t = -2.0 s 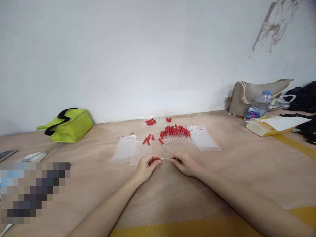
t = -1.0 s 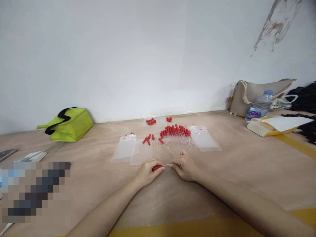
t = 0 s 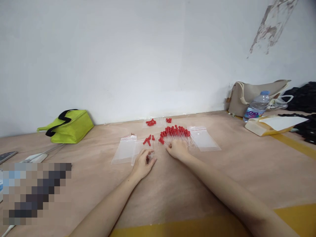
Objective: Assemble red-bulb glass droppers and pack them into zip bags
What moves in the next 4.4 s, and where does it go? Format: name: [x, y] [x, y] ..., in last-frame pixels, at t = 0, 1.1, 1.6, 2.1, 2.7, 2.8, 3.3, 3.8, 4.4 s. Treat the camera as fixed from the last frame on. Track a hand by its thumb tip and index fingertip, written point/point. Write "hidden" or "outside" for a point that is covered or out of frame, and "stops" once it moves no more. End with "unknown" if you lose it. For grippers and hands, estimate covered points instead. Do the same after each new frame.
red rubber bulb: [153, 138] [153, 138] [153, 138] [153, 138] [155, 137] [155, 137] [156, 137] [161, 160] [159, 160]
clear glass dropper tube: hidden hidden hidden [160, 145] [173, 149] [173, 149] [175, 148] [172, 157] [167, 160]
left hand: [155, 158]/[155, 152] [156, 159]/[156, 154] [153, 156]/[152, 155] [147, 146]/[147, 144] [154, 135]/[151, 135] [153, 136]/[151, 135] [155, 137]/[154, 142] [160, 160]/[164, 162] [160, 161]/[162, 163]
right hand: [168, 147]/[170, 148] [161, 138]/[164, 138] [157, 141]/[158, 142] [163, 142]/[165, 145] [177, 152]/[179, 154] [177, 152]/[180, 154] [178, 151]/[179, 153] [173, 158]/[170, 158] [171, 161]/[168, 162]

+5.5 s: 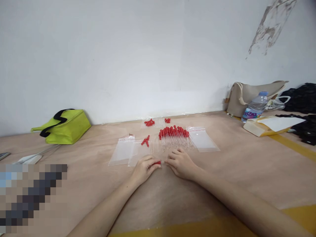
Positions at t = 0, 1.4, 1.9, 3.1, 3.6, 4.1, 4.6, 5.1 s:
red rubber bulb: [147, 144] [147, 144] [148, 144] [156, 162] [157, 169] [157, 167] [157, 169] [166, 137]
clear glass dropper tube: hidden hidden [171, 148] [165, 161] [166, 167] [166, 165] [166, 167] [172, 145]
left hand: [160, 165]/[161, 161] [153, 161]/[154, 160] [144, 143]/[149, 144] [160, 162]/[161, 163] [163, 169]/[163, 171] [162, 167]/[162, 169] [162, 168]/[162, 170] [153, 161]/[153, 153]
right hand: [168, 164]/[167, 164] [158, 143]/[158, 144] [176, 151]/[173, 149] [170, 163]/[168, 164] [173, 165]/[171, 167] [174, 164]/[171, 166] [168, 166]/[168, 169] [173, 146]/[173, 149]

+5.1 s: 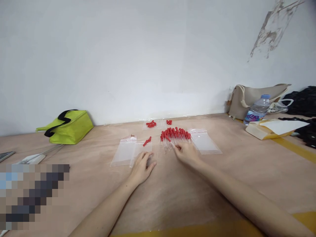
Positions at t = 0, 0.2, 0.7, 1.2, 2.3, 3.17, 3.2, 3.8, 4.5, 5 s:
red rubber bulb: [150, 139] [150, 139] [150, 139] [150, 139] [159, 160] [160, 167] [160, 169] [161, 172] [172, 136] hidden
clear glass dropper tube: hidden hidden hidden hidden [171, 159] [169, 167] [169, 167] [169, 170] [177, 143] hidden
left hand: [155, 163]/[154, 154] [155, 162]/[155, 158] [155, 162]/[156, 159] [152, 151]/[151, 148] [159, 163]/[162, 161] [162, 168]/[164, 170] [162, 169]/[165, 170] [164, 172]/[165, 173] [155, 164]/[156, 159] [156, 164]/[157, 162]
right hand: [175, 147]/[174, 151] [173, 138]/[174, 142] [166, 140]/[168, 142] [158, 146]/[162, 147] [179, 161]/[173, 160] [175, 167]/[169, 168] [175, 167]/[170, 168] [174, 169]/[172, 172] [177, 143]/[177, 147] [174, 135]/[177, 139]

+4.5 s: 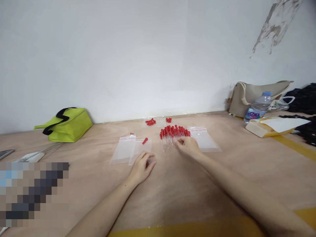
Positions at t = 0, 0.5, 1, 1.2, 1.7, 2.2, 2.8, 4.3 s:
red rubber bulb: [145, 141] [145, 141] [145, 141] [146, 140] [150, 142] [157, 157] [158, 158] [152, 151]
clear glass dropper tube: hidden hidden hidden hidden [168, 147] [169, 154] [167, 157] [162, 156]
left hand: [154, 162]/[155, 157] [155, 162]/[156, 160] [150, 152]/[149, 152] [146, 141]/[143, 141] [152, 144]/[154, 141] [160, 158]/[155, 156] [160, 159]/[162, 158] [158, 155]/[154, 147]
right hand: [177, 142]/[177, 145] [173, 133]/[176, 137] [159, 145]/[162, 145] [160, 145]/[161, 145] [170, 148]/[170, 149] [174, 156]/[169, 155] [171, 159]/[167, 159] [170, 160]/[168, 161]

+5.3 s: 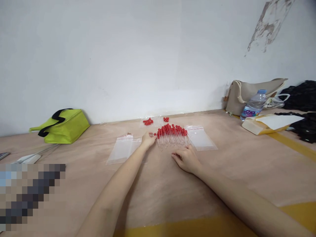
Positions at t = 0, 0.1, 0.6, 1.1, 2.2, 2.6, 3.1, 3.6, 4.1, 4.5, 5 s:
clear zip bag: [137, 145] [137, 145] [138, 150] [138, 155] [158, 172] [157, 172] [155, 171] [156, 168] stops
right hand: [174, 155]/[173, 156] [174, 155]/[173, 156] [173, 169]/[166, 157] [174, 166]/[168, 156] [177, 173]/[169, 171] [179, 192]/[163, 174] [180, 188]/[167, 174] [177, 164]/[173, 162] [172, 130]/[173, 128] [172, 129]/[171, 127] [185, 146]/[191, 138]

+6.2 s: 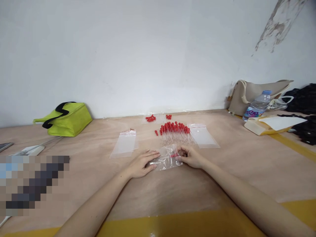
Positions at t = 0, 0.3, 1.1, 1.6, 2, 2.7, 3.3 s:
red-bulb glass dropper: [170, 157] [169, 151] [167, 151] [167, 151] [167, 151] [165, 153] [164, 151]
red-bulb glass dropper: hidden hidden [180, 124] [187, 126] [185, 142] [174, 151] [167, 152]
left hand: [156, 166]/[162, 155] [154, 160]/[158, 153] [154, 162]/[155, 156] [154, 161]/[157, 153] stops
right hand: [176, 158]/[176, 155] [175, 151]/[174, 150] [175, 124]/[177, 124] [187, 119]/[187, 119] [190, 134]/[193, 136] [175, 152]/[176, 152] [176, 148]/[176, 147]

